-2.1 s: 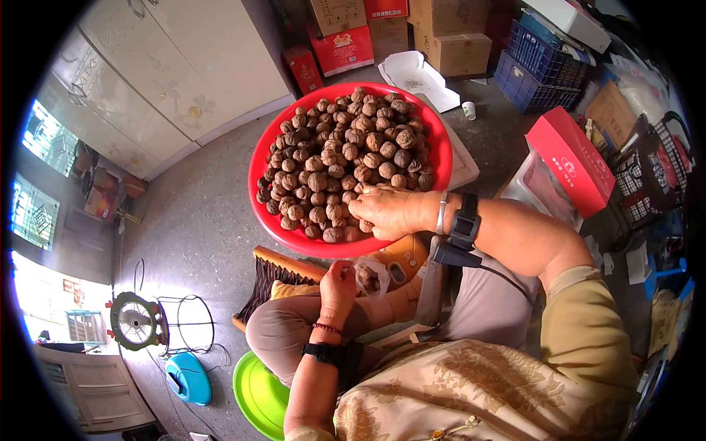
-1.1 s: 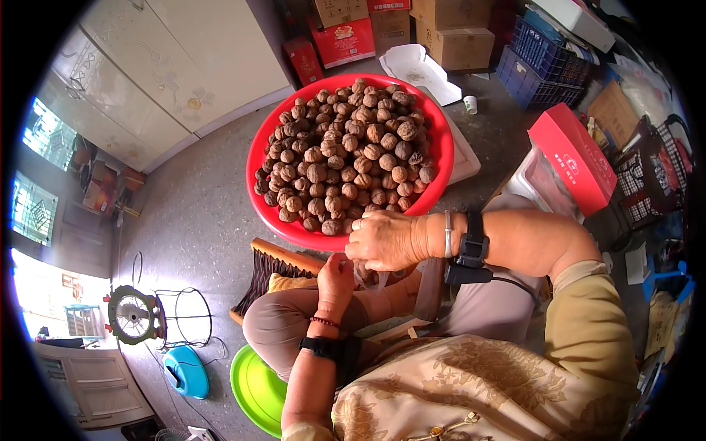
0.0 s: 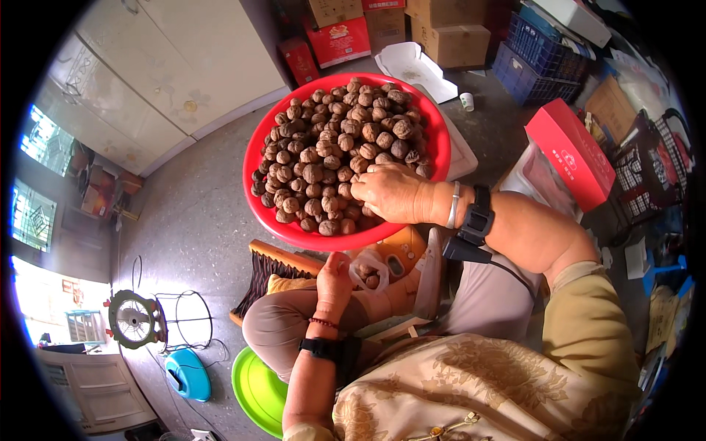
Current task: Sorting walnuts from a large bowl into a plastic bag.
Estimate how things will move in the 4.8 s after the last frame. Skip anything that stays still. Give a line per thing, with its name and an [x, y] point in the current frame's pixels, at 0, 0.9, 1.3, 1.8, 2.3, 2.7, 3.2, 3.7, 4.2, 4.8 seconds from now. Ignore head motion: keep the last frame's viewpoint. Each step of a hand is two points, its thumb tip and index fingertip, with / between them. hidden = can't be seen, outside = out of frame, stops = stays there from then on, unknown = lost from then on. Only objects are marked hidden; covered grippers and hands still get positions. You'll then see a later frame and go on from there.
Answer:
clear plastic bag of walnuts: [368, 272] [370, 271] [370, 268] [367, 265] [368, 268] [368, 266] [372, 264] [382, 258] [385, 256] [367, 274]
brown walnut: hidden hidden hidden [330, 204] [341, 240] hidden hidden hidden hidden hidden
left hand: [347, 260]/[347, 258] [346, 259]/[349, 259] [350, 260]/[351, 259] [347, 261]/[344, 257] [345, 262]/[343, 257] [345, 260]/[343, 255] [359, 257]/[352, 240] [364, 246]/[356, 232] [374, 249]/[352, 225] [352, 275]/[347, 272]
right hand: [368, 208]/[365, 196] [372, 192]/[368, 186] [356, 195]/[350, 190] [337, 206]/[332, 195] [349, 239]/[341, 229] [361, 249]/[350, 237] [395, 281]/[395, 256] [382, 280]/[389, 236] [393, 243]/[379, 240] [382, 258]/[369, 220]

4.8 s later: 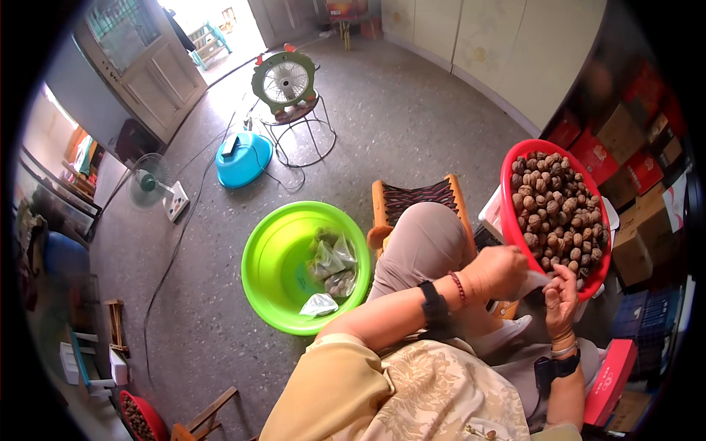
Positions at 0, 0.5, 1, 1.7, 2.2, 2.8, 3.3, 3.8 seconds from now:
clear plastic bag of walnuts: [525, 287] [367, 197] [288, 261] [306, 291] [316, 290] [310, 287] [310, 284] hidden
left hand: [518, 276]/[518, 272] [350, 192]/[351, 190] [279, 257]/[276, 260] [297, 290]/[297, 289] [318, 295]/[317, 287] [314, 298]/[301, 285] [296, 287]/[284, 274] [348, 193]/[347, 175]
right hand: [549, 289]/[557, 266] [534, 286]/[539, 273] [530, 287]/[531, 278] [526, 287]/[526, 281] [526, 288]/[526, 284] [527, 289]/[528, 284] [533, 288]/[533, 285] [520, 285]/[526, 283]

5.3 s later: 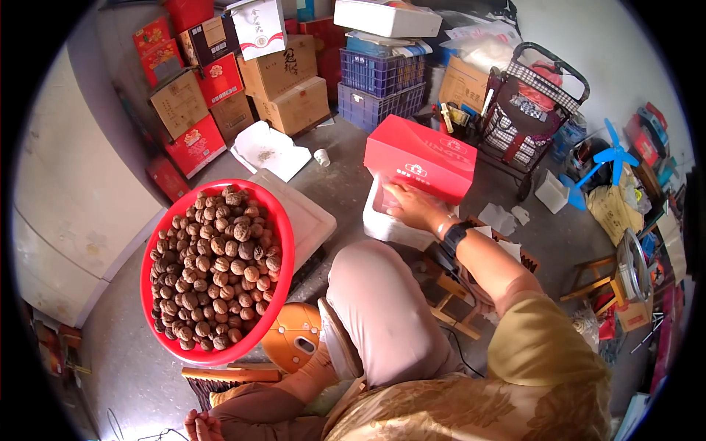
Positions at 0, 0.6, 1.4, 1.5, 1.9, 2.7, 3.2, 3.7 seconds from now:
clear plastic bag: hidden [392, 197] [393, 198] [395, 197] [389, 199] [313, 226] [268, 393] [259, 400]
right hand: [392, 209]/[385, 188] [396, 195]/[391, 191] [406, 212]/[404, 212] [407, 211]/[406, 213] [390, 188]/[398, 189] [327, 215]/[326, 214] [269, 393]/[269, 383] [274, 372]/[267, 361]

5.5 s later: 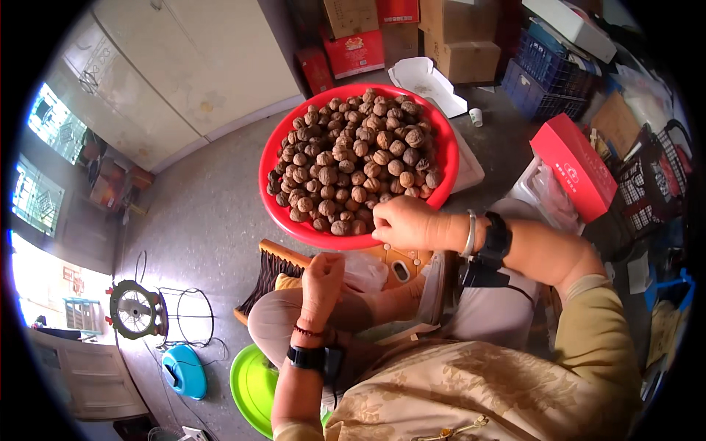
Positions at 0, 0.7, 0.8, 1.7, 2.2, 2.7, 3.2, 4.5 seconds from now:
clear plastic bag: [362, 272] [368, 273] [368, 273] [366, 272] [366, 278] [374, 271] [386, 270] [383, 271]
brown walnut: [341, 228] [340, 226] [340, 227] [337, 224] [351, 272] hidden hidden hidden
left hand: [341, 260]/[342, 260] [347, 260]/[349, 260] [347, 260]/[349, 260] [345, 260]/[348, 258] [345, 259]/[346, 257] [352, 261]/[353, 259] [364, 259]/[364, 259] [357, 259]/[363, 255]
right hand: [376, 238]/[385, 234] [346, 231]/[344, 220] [347, 231]/[345, 219] [338, 229]/[343, 214] [358, 281]/[350, 264] [395, 266]/[386, 262] [365, 248]/[371, 240] [376, 241]/[381, 229]

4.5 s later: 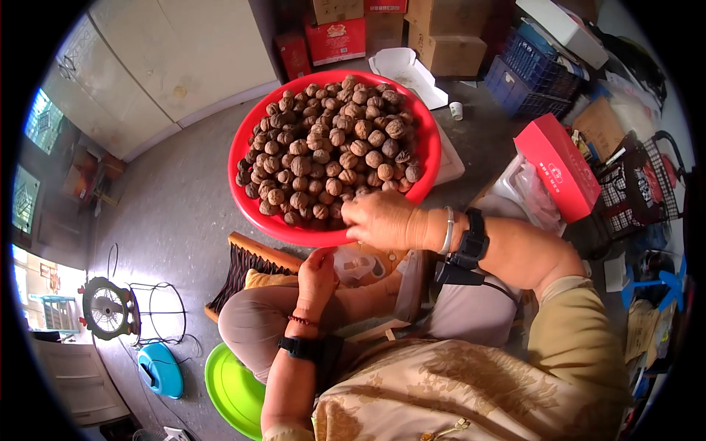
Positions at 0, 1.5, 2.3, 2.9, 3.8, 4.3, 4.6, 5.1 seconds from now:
clear plastic bag: [357, 266] [349, 270] [355, 267] [356, 267] [343, 268] [340, 269] [337, 272] [357, 265]
dark brown walnut: [413, 173] [413, 173] [388, 188] [366, 202] hidden hidden hidden hidden
left hand: [330, 253]/[336, 249] [333, 254]/[336, 250] [332, 259]/[334, 251] [332, 258]/[334, 251] [329, 256]/[332, 250] [326, 257]/[317, 256] [320, 253]/[315, 252] [331, 252]/[328, 254]
right hand: [352, 236]/[356, 224] [356, 256]/[347, 250] [408, 175]/[409, 171] [374, 207]/[358, 195] [357, 277]/[353, 270] [348, 274]/[352, 271] [360, 273]/[358, 270] [374, 197]/[376, 191]

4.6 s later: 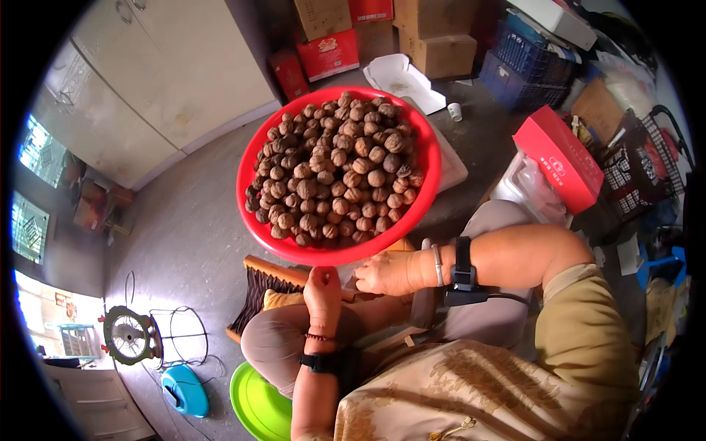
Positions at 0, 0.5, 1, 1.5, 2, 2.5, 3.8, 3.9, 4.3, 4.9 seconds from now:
clear plastic bag: [352, 287] [371, 278] stops
dark brown walnut: hidden hidden [403, 172] [379, 201] [363, 280] hidden hidden hidden hidden hidden
left hand: [334, 270]/[329, 269] [344, 268]/[341, 270] stops
right hand: [373, 286]/[371, 283] [380, 212]/[381, 207] [404, 178]/[408, 164] [388, 209]/[383, 191] [363, 269]/[350, 248] [407, 182]/[401, 168] [368, 270]/[355, 255] [364, 265]/[356, 248] [398, 167]/[395, 155] [385, 177]/[371, 156]

